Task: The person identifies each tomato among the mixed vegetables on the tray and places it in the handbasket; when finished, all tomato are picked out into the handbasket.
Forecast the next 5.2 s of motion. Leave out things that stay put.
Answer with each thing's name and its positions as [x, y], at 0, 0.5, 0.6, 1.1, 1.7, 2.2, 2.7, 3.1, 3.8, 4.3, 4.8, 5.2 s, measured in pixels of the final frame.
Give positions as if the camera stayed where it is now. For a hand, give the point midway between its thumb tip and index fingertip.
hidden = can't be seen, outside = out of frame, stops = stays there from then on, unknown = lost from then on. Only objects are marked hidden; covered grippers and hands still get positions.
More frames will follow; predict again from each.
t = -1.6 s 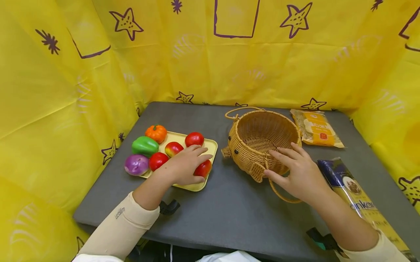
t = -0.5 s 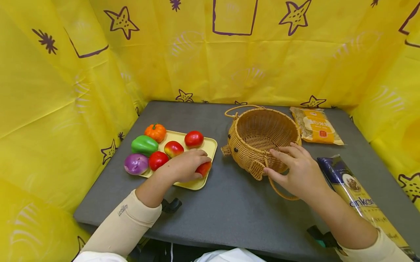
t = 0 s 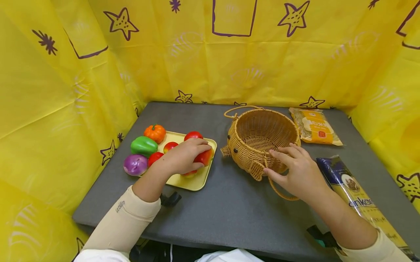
red tomato: [204, 156] [214, 138] [218, 133] [243, 121] [255, 134] [257, 148] [257, 148] hidden hidden hidden hidden hidden
red tomato: [190, 172] [190, 172] [190, 172] [190, 172] [190, 172] [190, 172] [190, 172] [190, 172] [194, 166] [198, 161] [210, 142] [226, 126]
left hand: [205, 159] [214, 140] [218, 135] [244, 121] [257, 135] [255, 131] [224, 139] [201, 157] [193, 169] [198, 165] [211, 143] [228, 128]

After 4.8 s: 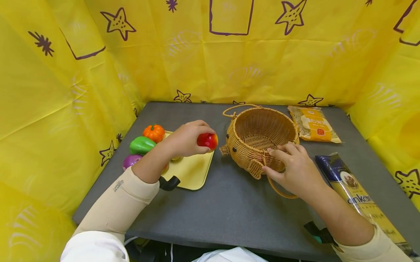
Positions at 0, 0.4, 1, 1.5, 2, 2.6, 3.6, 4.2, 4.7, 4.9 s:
red tomato: [207, 141] [223, 125] [250, 125] [254, 133] [270, 137] stops
red tomato with yellow-green top: [194, 137] [194, 137] [194, 137] [194, 137] [194, 137] [194, 137] [195, 140] [200, 135] [214, 126] [223, 121]
left hand: [210, 142] [226, 127] [252, 125] [257, 132] [246, 122] [209, 127] [195, 140] [200, 137] [215, 126] [224, 121]

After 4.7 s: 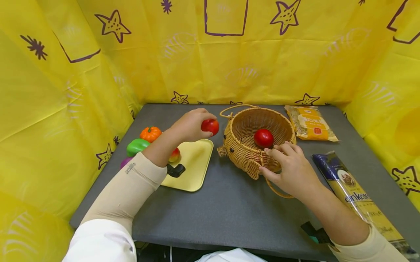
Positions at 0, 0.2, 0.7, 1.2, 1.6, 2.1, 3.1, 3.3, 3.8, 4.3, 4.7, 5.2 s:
red tomato with yellow-green top: [210, 127] [219, 121] [244, 122] [253, 134] [251, 131] stops
red tomato: [174, 155] [174, 155] [174, 155] [174, 155] [174, 155] [174, 155] [174, 153] [175, 152] [185, 146] [205, 134] [227, 120] [249, 125]
left hand: [212, 127] [220, 122] [246, 123] [254, 134] [250, 131] [216, 132] [175, 152] [175, 154] [185, 148] [205, 135] [226, 121] [249, 127]

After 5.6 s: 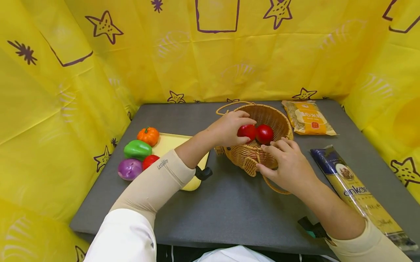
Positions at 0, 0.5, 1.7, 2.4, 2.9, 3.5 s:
red tomato: [247, 132] [235, 139] stops
red tomato: [150, 162] [150, 162] [153, 165] [161, 159] [175, 146] [207, 123]
left hand: [251, 132] [244, 130] [157, 162] [163, 160] [180, 145] [217, 122]

